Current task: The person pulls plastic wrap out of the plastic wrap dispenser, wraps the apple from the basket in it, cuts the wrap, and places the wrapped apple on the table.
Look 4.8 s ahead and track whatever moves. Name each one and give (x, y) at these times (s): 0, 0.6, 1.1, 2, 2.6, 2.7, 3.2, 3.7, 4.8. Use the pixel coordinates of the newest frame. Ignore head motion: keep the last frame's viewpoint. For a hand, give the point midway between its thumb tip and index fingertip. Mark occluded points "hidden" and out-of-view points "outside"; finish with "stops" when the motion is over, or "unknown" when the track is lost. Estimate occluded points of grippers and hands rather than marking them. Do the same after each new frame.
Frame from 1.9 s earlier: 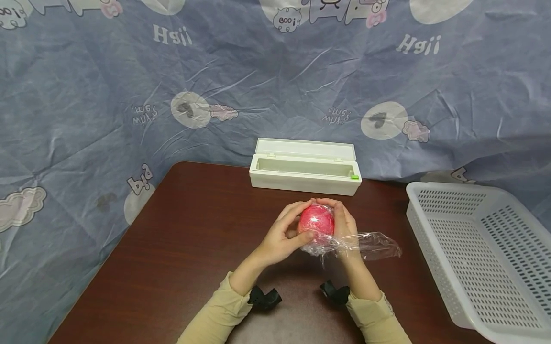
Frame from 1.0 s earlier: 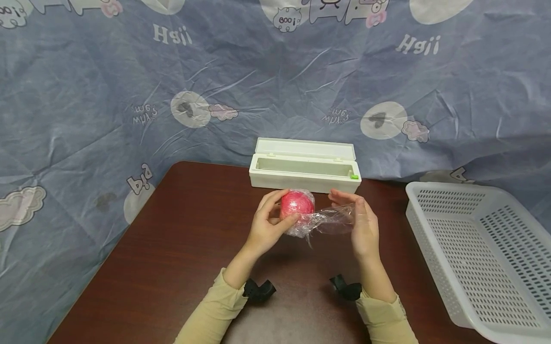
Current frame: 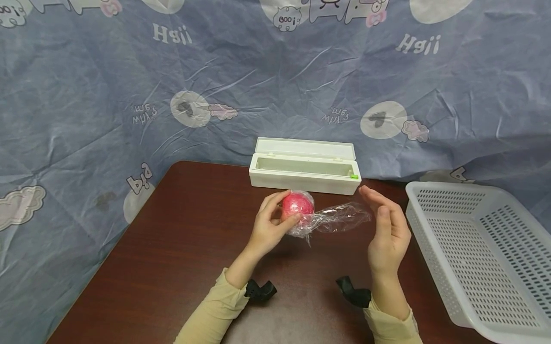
red apple in clear plastic wrap: (298, 208) (310, 218) (314, 223) (317, 226) (315, 224) (315, 224) (306, 224) (299, 226) (298, 231)
left hand: (301, 205) (314, 213) (319, 218) (321, 219) (318, 213) (316, 213) (307, 211) (303, 211) (301, 215)
right hand: (382, 199) (330, 212) (328, 208) (329, 207) (330, 204) (329, 204) (322, 208) (311, 215) (316, 215)

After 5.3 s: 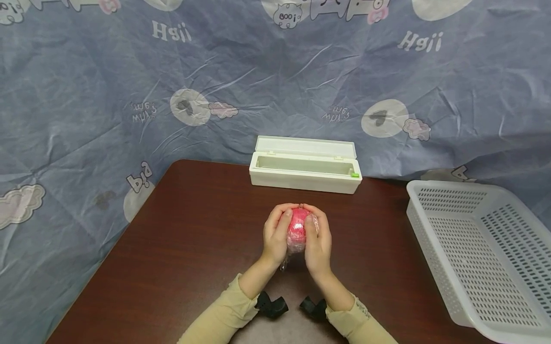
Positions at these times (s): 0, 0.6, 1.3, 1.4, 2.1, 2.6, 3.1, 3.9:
red apple in clear plastic wrap: (298, 226) (309, 218) (310, 213) (309, 212) (308, 214) (303, 219) stops
right hand: (311, 212) (318, 206) (329, 199) (326, 201) (319, 203) (312, 206) stops

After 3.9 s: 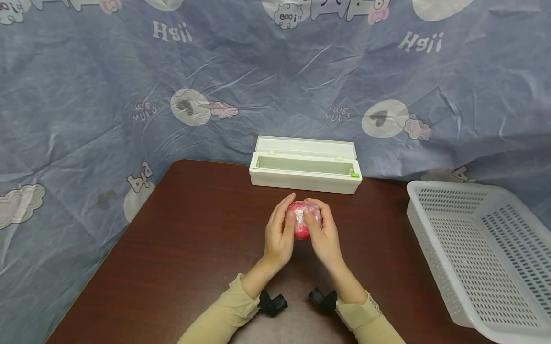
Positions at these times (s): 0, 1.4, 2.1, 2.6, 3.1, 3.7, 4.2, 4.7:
red apple in clear plastic wrap: (303, 220) (305, 213) (307, 217) (305, 221) (305, 226) (304, 230) stops
left hand: (300, 206) (301, 210) (304, 217) (302, 219) (301, 224) (301, 227) stops
right hand: (311, 207) (321, 214) (322, 219) (320, 223) (319, 228) (319, 230) stops

